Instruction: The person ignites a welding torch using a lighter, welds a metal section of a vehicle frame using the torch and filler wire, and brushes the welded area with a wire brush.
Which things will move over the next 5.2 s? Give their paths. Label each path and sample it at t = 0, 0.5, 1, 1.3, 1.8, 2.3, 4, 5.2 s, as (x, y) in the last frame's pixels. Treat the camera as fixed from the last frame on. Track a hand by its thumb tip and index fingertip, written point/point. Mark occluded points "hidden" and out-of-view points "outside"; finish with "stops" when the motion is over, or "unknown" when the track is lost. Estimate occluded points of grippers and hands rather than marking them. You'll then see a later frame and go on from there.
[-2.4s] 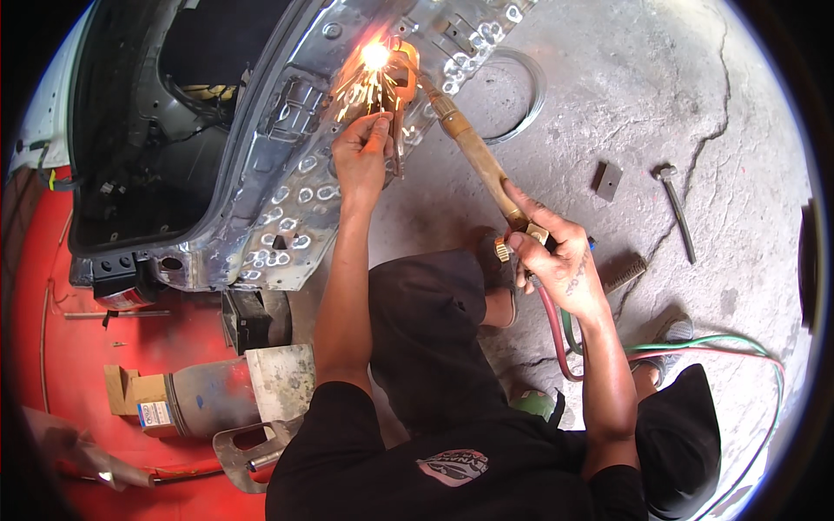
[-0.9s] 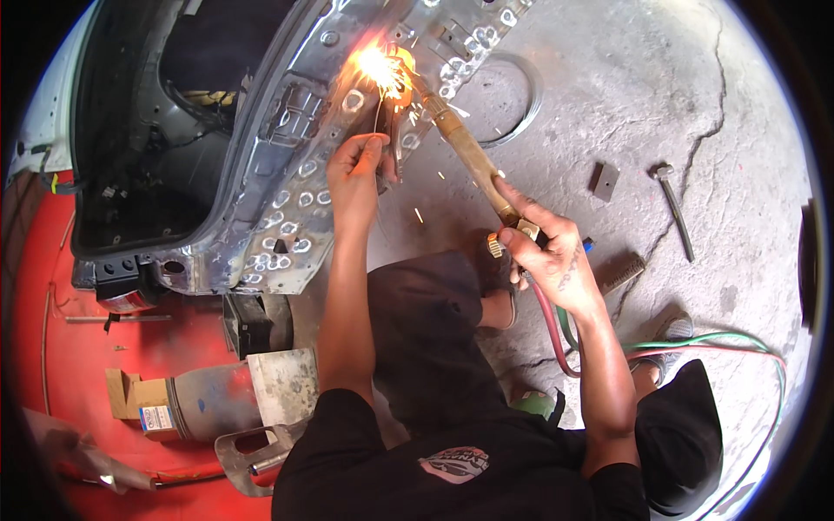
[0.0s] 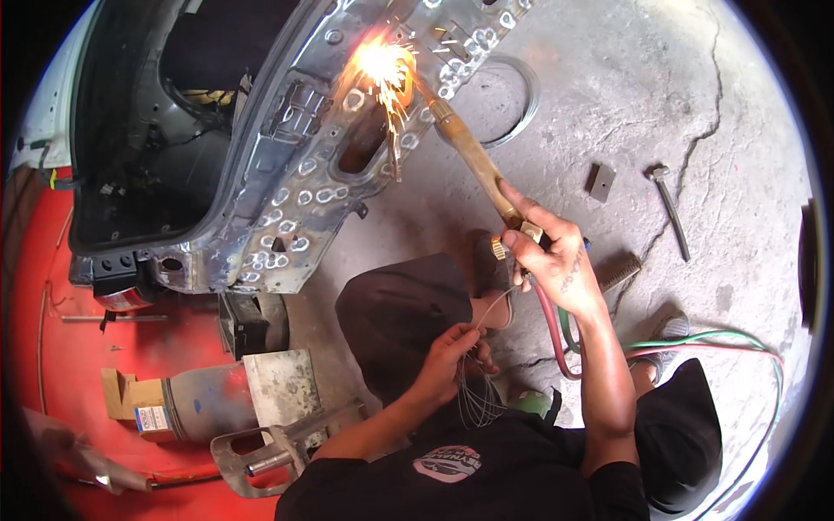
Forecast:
brass welding torch: (480, 164) (599, 146) (546, 176) (496, 172) (491, 169) stops
small folded bundle of filler wire: (472, 365) (479, 334) (375, 189) (366, 166) (372, 160) stops
left hand: (470, 330)/(481, 326) (475, 349)/(483, 333) (371, 212)/(372, 200) (365, 188)/(363, 182) (368, 180)/(365, 170) stops
right hand: (510, 239)/(503, 192) (606, 227)/(614, 178) (575, 273)/(574, 207) (525, 251)/(520, 198) (514, 238)/(509, 190) stops

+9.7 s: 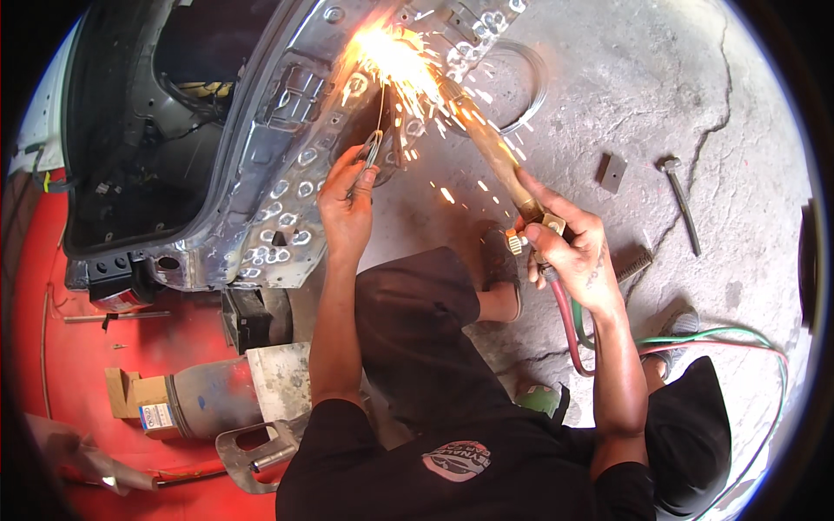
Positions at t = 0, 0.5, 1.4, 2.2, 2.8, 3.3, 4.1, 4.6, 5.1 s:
brass welding torch: (500, 159) (635, 181) (774, 244) (798, 268) (787, 288) (791, 300) (795, 291) (779, 227) (792, 184)
small folded bundle of filler wire: (373, 147) (416, 168) (569, 212) (578, 248) (359, 129) (364, 132) (569, 233) (553, 220) (555, 237)
wooden-handled wire brush: (632, 266) (632, 266) (632, 266) (603, 229) (370, 102) (380, 98) (594, 220) (573, 187) (561, 193)
left hand: (371, 171)/(371, 164) (414, 194)/(412, 176) (572, 238)/(567, 201) (574, 263)/(569, 242) (369, 138)/(352, 125) (369, 148)/(351, 135) (570, 245)/(558, 229) (559, 229)/(547, 218) (564, 252)/(555, 235)
right hand: (526, 231)/(521, 182) (600, 260)/(639, 203) (776, 312)/(776, 268) (790, 352)/(794, 300) (762, 395)/(784, 308) (760, 416)/(786, 316) (778, 381)/(792, 303) (784, 294)/(782, 286) unknown

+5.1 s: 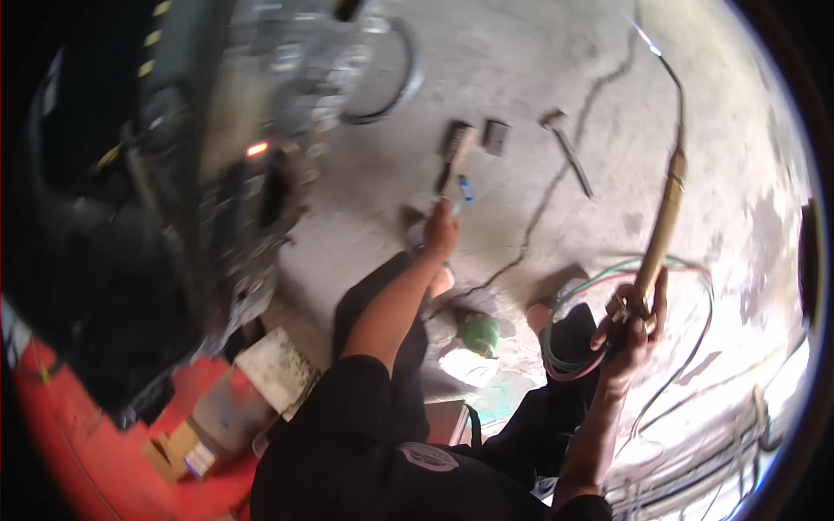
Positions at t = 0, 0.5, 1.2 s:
brass welding torch: (666, 219) (753, 456) hidden
small folded bundle of filler wire: (452, 210) (412, 368) hidden
left hand: (463, 220)/(452, 208) (422, 389)/(425, 381) (444, 261)/(440, 254)

